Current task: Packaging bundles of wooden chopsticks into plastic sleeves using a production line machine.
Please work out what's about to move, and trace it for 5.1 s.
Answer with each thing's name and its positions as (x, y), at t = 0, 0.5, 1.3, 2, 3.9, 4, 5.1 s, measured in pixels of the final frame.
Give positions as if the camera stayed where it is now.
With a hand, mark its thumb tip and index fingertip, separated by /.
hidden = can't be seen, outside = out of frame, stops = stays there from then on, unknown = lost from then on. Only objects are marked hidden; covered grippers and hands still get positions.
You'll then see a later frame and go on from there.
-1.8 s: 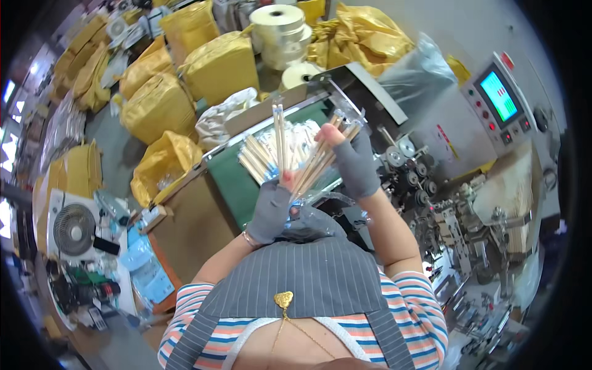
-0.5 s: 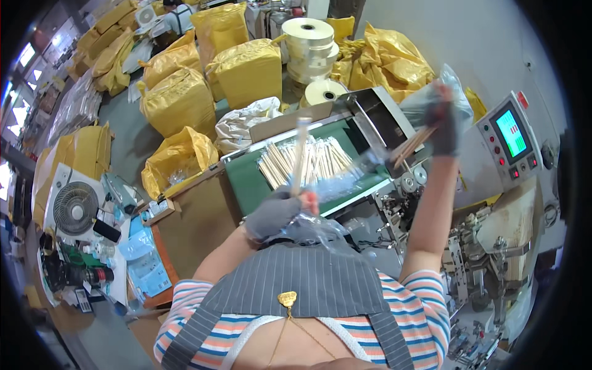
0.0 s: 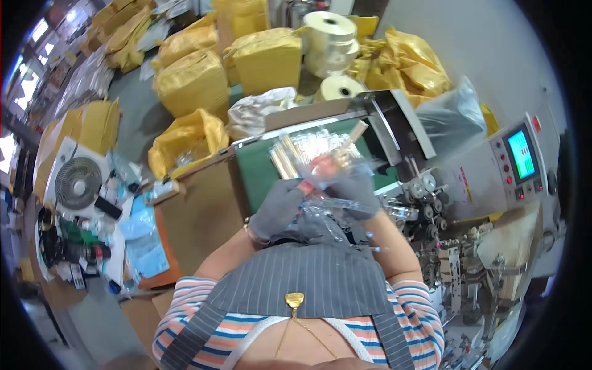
bundle of wooden chopsticks: (339, 153) (392, 171) (346, 233) (508, 235) hidden hidden hidden
bunch of empty clear plastic sleeves: (328, 205) (182, 147) (178, 158) hidden hidden hidden hidden
bundle of plastic-wrapped chopsticks: hidden hidden hidden (281, 168) (350, 206) (360, 206) (396, 174)
left hand: (308, 182)/(318, 194) (179, 153)/(182, 155) (198, 142)/(197, 144) (279, 171)/(272, 175) (356, 237)/(346, 234) (363, 234)/(353, 228) (380, 213)/(377, 207)
right hand: (323, 167)/(318, 164) (427, 141)/(421, 148) (368, 205)/(366, 208) (535, 246)/(527, 243) (436, 190)/(436, 191) (441, 184)/(441, 185) (543, 241)/(540, 234)

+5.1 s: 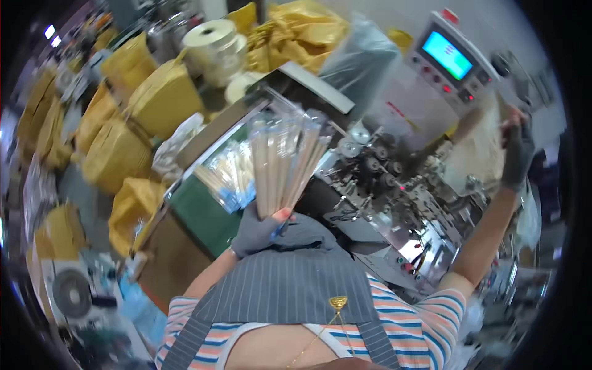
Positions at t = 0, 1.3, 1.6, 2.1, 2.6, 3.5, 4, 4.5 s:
bundle of plastic-wrapped chopsticks: (282, 162) (221, 174) (178, 184) (166, 184) (183, 183) (174, 175) (175, 196) (198, 176)
bundle of bare wooden chopsticks: hidden hidden hidden (207, 158) (343, 76) (318, 95) (225, 168) (250, 145)
bunch of empty clear plastic sleeves: hidden hidden hidden hidden (266, 216) (253, 246) (255, 256) (259, 262)
left hand: (284, 209)/(284, 202) (243, 217)/(241, 209) (215, 212)/(216, 209) (197, 212)/(199, 206) (214, 222)/(215, 219) (203, 213)/(212, 214) (195, 217)/(206, 218) (217, 215)/(224, 213)
right hand: (509, 122)/(501, 117) (241, 135)/(243, 139) (210, 147)/(214, 148) (200, 198)/(202, 199) (376, 44)/(365, 43) (358, 50)/(348, 53) (203, 173)/(206, 176) (226, 149)/(227, 151)

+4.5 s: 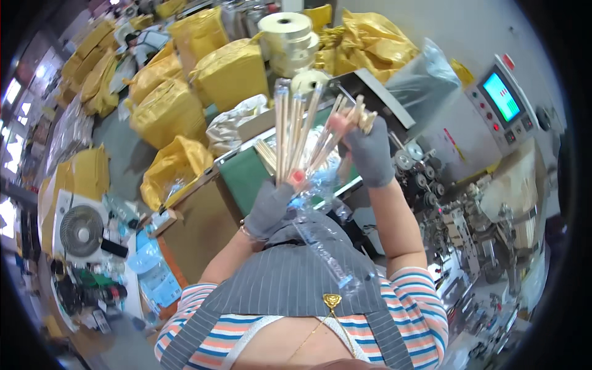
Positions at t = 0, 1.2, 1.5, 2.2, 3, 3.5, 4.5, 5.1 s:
bundle of plastic-wrapped chopsticks: (294, 137) (322, 124) (318, 127) (390, 144) (313, 124) (309, 143) (329, 153) hidden
bundle of bare wooden chopsticks: (359, 122) (527, 196) (526, 191) hidden hidden hidden hidden hidden
bunch of empty clear plastic sleeves: (322, 236) (337, 218) (336, 208) (399, 209) (350, 230) (330, 234) (330, 241) (266, 160)
left hand: (298, 180)/(299, 182) (331, 169)/(324, 158) (328, 169)/(322, 158) (392, 180)/(381, 185) (313, 165)/(317, 177) (316, 181)/(312, 192) (313, 181)/(324, 202) (249, 148)/(255, 158)
right hand: (339, 119)/(334, 122) (532, 196)/(533, 193) (523, 178)/(525, 178) unknown

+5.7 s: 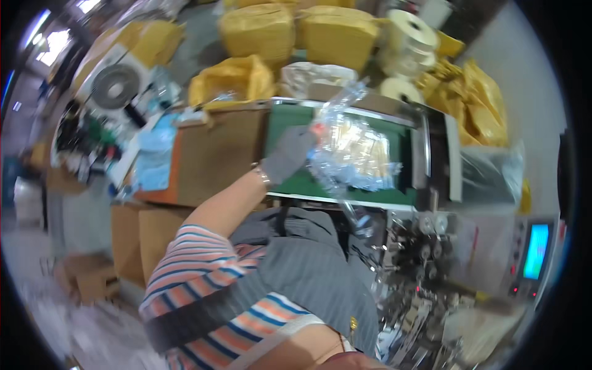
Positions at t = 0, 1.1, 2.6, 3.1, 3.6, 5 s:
bunch of empty clear plastic sleeves: (333, 153) (209, 105) hidden hidden hidden hidden
bundle of plastic-wrapped chopsticks: hidden (328, 152) (339, 187) (336, 154) (361, 165) (339, 146)
bunch of empty clear plastic sleeves: hidden hidden hidden hidden (383, 215) (359, 217)
left hand: (319, 129)/(315, 148) (208, 103)/(209, 98) (321, 230)/(325, 222) (324, 201)/(328, 198) (341, 209)/(343, 205) (323, 184)/(327, 182)
right hand: (478, 282)/(479, 274) (329, 166)/(347, 163) (386, 213)/(378, 213) (345, 202)/(338, 194) (419, 176)/(427, 164) (389, 156)/(383, 150)

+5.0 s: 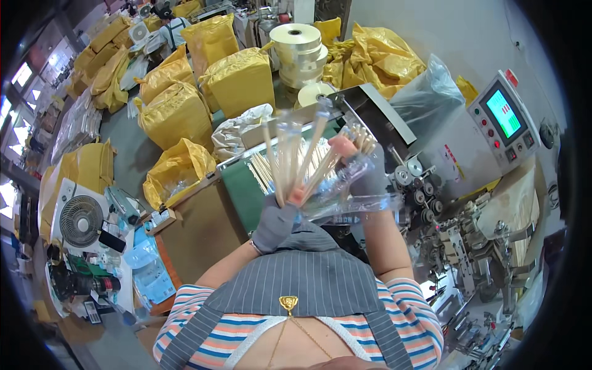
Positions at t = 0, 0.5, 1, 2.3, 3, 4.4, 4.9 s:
bundle of plastic-wrapped chopsticks: (298, 159) (292, 151) (306, 156) (365, 175) (473, 189) (520, 232) hidden
bunch of empty clear plastic sleeves: (347, 203) (339, 221) (349, 230) (352, 264) (390, 282) (351, 238) (344, 228)
left hand: (303, 195)/(306, 193) (293, 182)/(301, 192) (314, 195)/(313, 203) (338, 202)/(337, 222) (389, 222)/(381, 236) (339, 182)/(340, 205) (306, 187)/(310, 202)
right hand: (339, 142)/(333, 141) (335, 144)/(334, 150) (387, 129)/(371, 126) (410, 134)/(401, 137) (502, 174)/(499, 172) (519, 215)/(524, 212) (508, 239)/(505, 230)

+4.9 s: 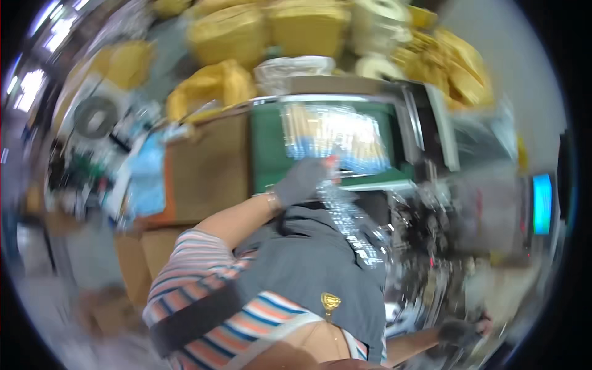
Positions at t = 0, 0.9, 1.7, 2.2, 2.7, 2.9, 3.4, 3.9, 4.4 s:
bunch of empty clear plastic sleeves: (350, 222) (199, 108) hidden hidden hidden hidden hidden hidden hidden
bundle of plastic-wrapped chopsticks: hidden (304, 136) (281, 150) (326, 202) (349, 161) (357, 178) (330, 152) (340, 145) (359, 162)
bundle of bare wooden chopsticks: hidden hidden hidden hidden (386, 209) (376, 232) (373, 205) (385, 212) (433, 224)
left hand: (330, 163)/(327, 178) (204, 109)/(204, 105) (290, 150)/(294, 150) (309, 235)/(312, 230) (331, 204)/(331, 204) (335, 217)/(334, 213) (326, 210)/(329, 211) (332, 196)/(329, 198) (334, 214)/(332, 208)
right hand: (483, 315)/(485, 304) (303, 158)/(319, 145) (272, 182)/(286, 172) (346, 211)/(343, 203) (345, 219)/(346, 205) (405, 220)/(387, 204) (392, 189)/(386, 187) (377, 206)/(369, 192) (479, 201)/(472, 193)

